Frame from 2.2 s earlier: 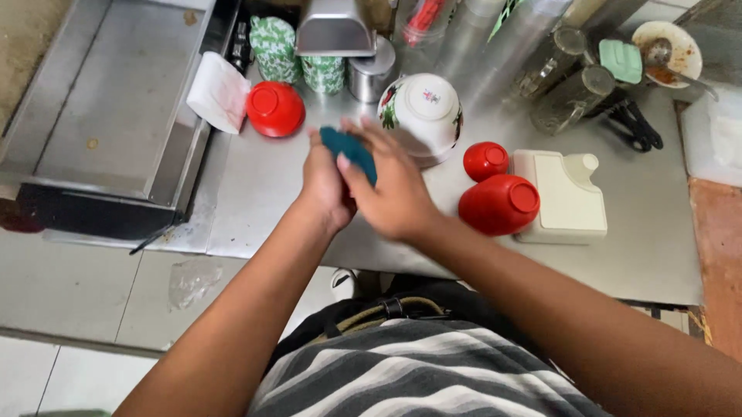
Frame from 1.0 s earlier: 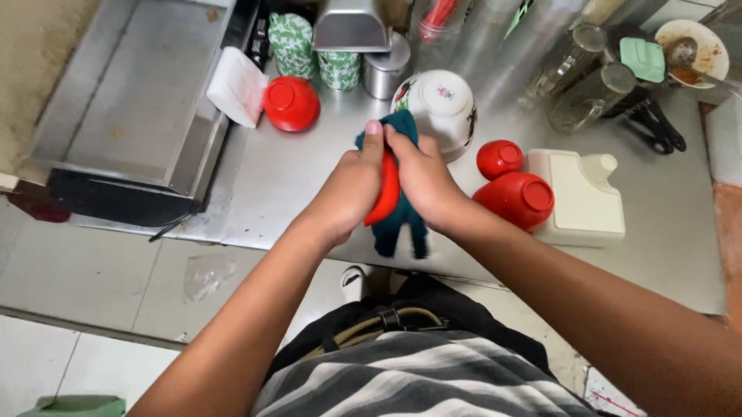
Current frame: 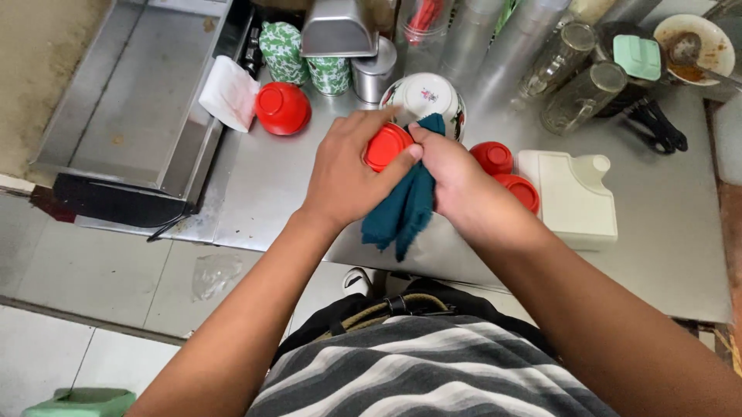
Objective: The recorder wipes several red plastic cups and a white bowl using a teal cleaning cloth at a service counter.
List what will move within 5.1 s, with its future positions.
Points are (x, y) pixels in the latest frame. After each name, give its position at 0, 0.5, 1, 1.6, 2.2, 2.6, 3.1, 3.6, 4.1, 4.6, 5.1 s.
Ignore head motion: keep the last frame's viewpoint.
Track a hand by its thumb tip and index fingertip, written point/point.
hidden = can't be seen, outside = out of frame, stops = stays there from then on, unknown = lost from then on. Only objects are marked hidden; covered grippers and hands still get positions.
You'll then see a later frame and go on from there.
teal cleaning cloth: (403, 203) (451, 53) (433, 108) (400, 149) (412, 117) (423, 148) (414, 132) (422, 124) (409, 154) (425, 178) (428, 173)
red plastic bowl: (387, 148) (372, 127) (391, 125) (393, 132) (392, 109) (394, 112) (399, 118) (390, 115) (383, 127) (381, 131) (394, 122)
left hand: (415, 152)/(398, 111) (346, 117)/(377, 107) (375, 76)/(411, 93) (370, 88)/(396, 110) (369, 76)/(389, 99) (371, 81)/(394, 99) (381, 76)/(409, 97) (368, 76)/(397, 95) (359, 91)/(381, 103) (362, 103)/(384, 112) (375, 103)/(389, 110)
right hand: (413, 123)/(391, 130) (445, 58)/(451, 59) (400, 210)/(406, 119) (377, 197)/(403, 184) (402, 138)/(380, 140) (414, 120)/(387, 145) (408, 127)/(393, 148) (387, 169)/(399, 125) (381, 182)/(384, 176) (413, 126)/(388, 157) (414, 130)/(389, 136)

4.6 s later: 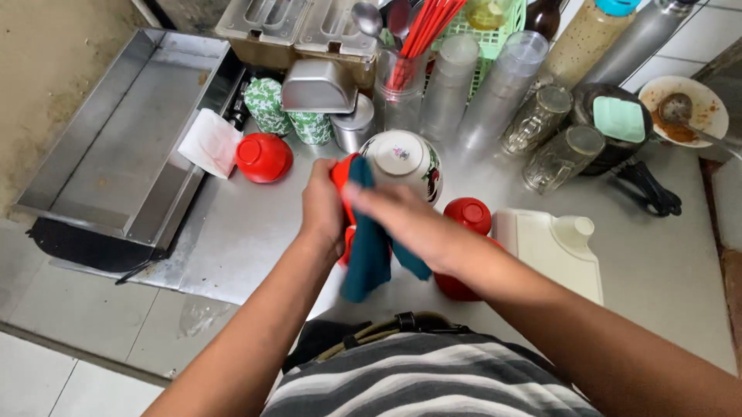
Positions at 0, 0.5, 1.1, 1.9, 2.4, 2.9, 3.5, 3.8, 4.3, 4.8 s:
teal cleaning cloth: (371, 237) (377, 232) (362, 210) (388, 229) (392, 224) (421, 194) (388, 230) (380, 226) (406, 252) (393, 255)
red plastic bowl: (347, 185) (359, 177) (336, 189) (358, 198) (358, 195) (348, 181) (362, 197) (361, 208) (385, 216) (378, 208)
left hand: (327, 159)/(351, 167) (339, 160)/(357, 165) (322, 173)/(343, 173) (334, 166)/(361, 177) (340, 166)/(361, 175) (322, 154)/(356, 154) (344, 167)/(365, 173) (353, 181)/(367, 185) (358, 175)/(377, 192) (340, 179)/(363, 185)
right hand: (354, 189)/(341, 213) (359, 192)/(345, 193) (344, 233)/(332, 207) (357, 228)/(354, 222) (392, 224)/(370, 217) (436, 180)/(429, 161) (386, 230)/(364, 207) (372, 247)/(358, 211) (401, 174)/(386, 181) (410, 177)/(384, 184)

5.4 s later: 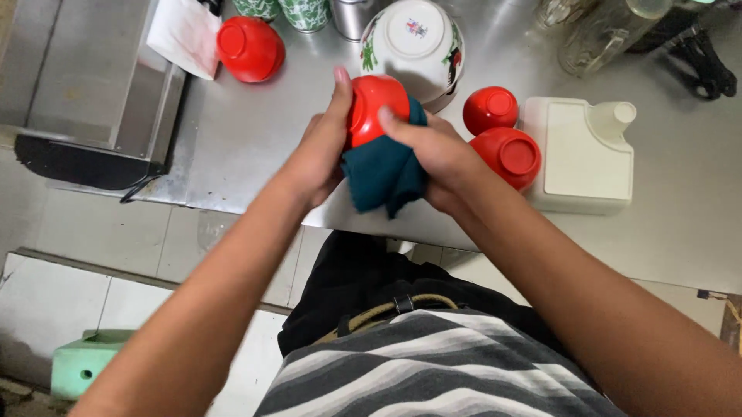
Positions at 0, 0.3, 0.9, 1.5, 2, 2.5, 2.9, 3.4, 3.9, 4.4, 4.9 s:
teal cleaning cloth: (385, 170) (396, 181) (373, 166) (358, 160) (363, 177) (361, 175) (365, 170) (366, 177) (379, 173) (342, 91) (297, 60)
red plastic bowl: (377, 111) (364, 142) (347, 120) (339, 109) (333, 148) (328, 156) (330, 146) (333, 148) (347, 146) (335, 121) (312, 89)
left hand: (338, 74)/(385, 108) (358, 120)/(363, 116) (330, 108)/(335, 103) (317, 99)/(330, 106) (321, 121)/(337, 121) (320, 133)/(348, 124) (325, 121)/(348, 112) (325, 120)/(363, 131) (337, 114)/(354, 122) (315, 67)/(321, 102) (282, 40)/(310, 77)
right hand: (391, 108)/(376, 111) (391, 91)/(360, 113) (368, 95)/(346, 108) (355, 96)/(345, 103) (349, 116)/(343, 131) (354, 107)/(341, 130) (361, 105)/(345, 121) (365, 100)/(345, 116) (398, 115)/(377, 121) (332, 99)/(329, 100) (295, 65)/(297, 45)

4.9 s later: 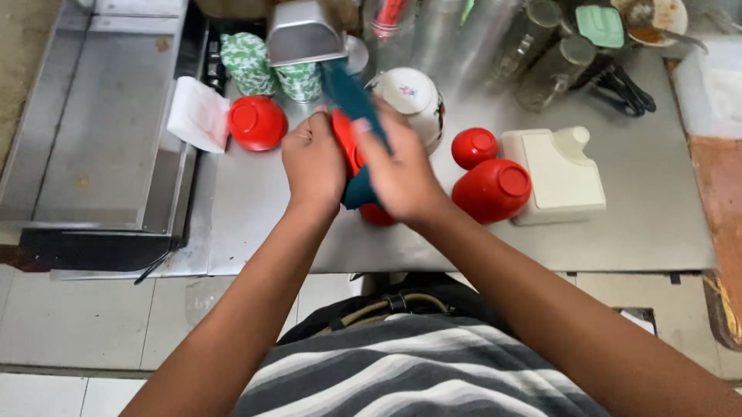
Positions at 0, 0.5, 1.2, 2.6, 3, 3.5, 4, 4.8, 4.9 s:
teal cleaning cloth: (356, 122) (363, 141) (382, 177) (391, 178) (391, 206) (389, 213) (399, 172) (426, 148) (423, 149)
red plastic bowl: (347, 145) (356, 171) (355, 170) (378, 203) (362, 207) (380, 211) (397, 214) (413, 186) (412, 188)
left hand: (321, 109)/(343, 136) (327, 130)/(351, 140) (334, 121)/(355, 133) (357, 162)/(378, 165) (352, 154)/(369, 179) (362, 153)/(358, 188) (358, 161)/(374, 159) (382, 150)/(409, 154) (382, 137)/(403, 147)
right hand: (359, 126)/(352, 111) (356, 133)/(349, 111) (378, 113)/(368, 133) (393, 156)/(376, 163) (389, 183)/(372, 185) (387, 194)/(372, 201) (408, 153)/(385, 167) (437, 130)/(410, 137) (436, 131)/(407, 139)

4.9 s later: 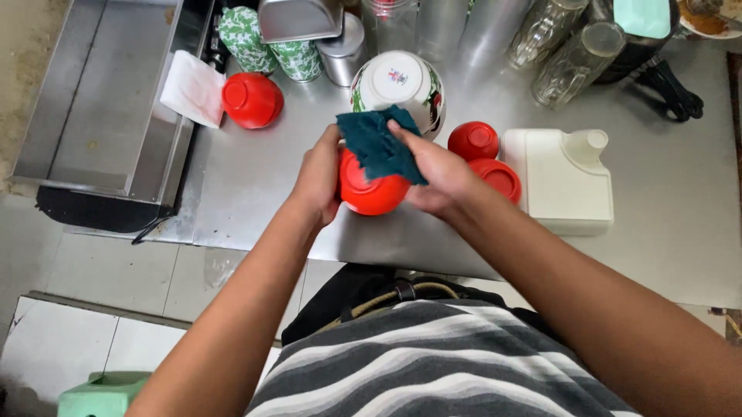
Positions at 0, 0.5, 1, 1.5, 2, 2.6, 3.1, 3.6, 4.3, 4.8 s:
teal cleaning cloth: (380, 142) (365, 150) (373, 165) (374, 160) (375, 165) (368, 169) (378, 164) (389, 132) (389, 145) (357, 172)
red plastic bowl: (372, 182) (352, 181) (363, 193) (372, 197) (357, 186) (360, 193) (358, 182) (376, 180) (359, 160) (346, 144)
left hand: (340, 126)/(368, 138) (329, 131)/(358, 128) (338, 144)/(370, 147) (340, 140)/(363, 152) (337, 145)/(361, 145) (342, 151)/(365, 151) (331, 146)/(364, 145) (341, 134)/(358, 155) (368, 104)/(397, 121) (335, 116)/(374, 123)
right hand: (391, 125)/(367, 131) (383, 128)/(357, 139) (385, 143)/(360, 155) (386, 138)/(357, 152) (390, 144)/(363, 150) (384, 151)/(362, 159) (391, 144)/(370, 150) (398, 121)/(389, 129) (388, 123)/(373, 103) (358, 157)/(381, 114)

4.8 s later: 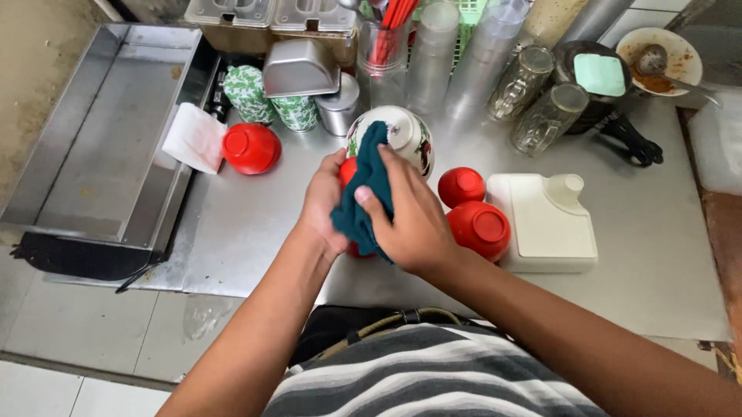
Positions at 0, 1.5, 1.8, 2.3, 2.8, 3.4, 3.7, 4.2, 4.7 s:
teal cleaning cloth: (366, 197) (415, 215) (433, 219) (441, 194) (419, 184) (291, 170) (293, 141) (296, 128) (273, 97)
red plastic bowl: (350, 176) (403, 242) (378, 248) (364, 215) (365, 233) stops
red plastic bowl: (252, 148) (252, 148) (252, 148) (252, 148) (252, 148) (252, 148) (256, 139) (256, 134) (288, 156)
left hand: (343, 149)/(378, 156) (377, 203)/(387, 204) (396, 250)/(362, 221) (387, 225)/(345, 188) (343, 147)/(352, 144) (251, 121)/(221, 119) (266, 151)/(213, 115) (259, 136)/(210, 119) (236, 110)/(261, 116)
right hand: (368, 183)/(388, 146) (430, 180)/(419, 195) (440, 187)/(453, 198) (474, 155)/(443, 161) (432, 142)/(390, 140) (295, 158)/(292, 162) (291, 125)/(287, 127) (296, 112)/(293, 111) (269, 111)/(270, 107)

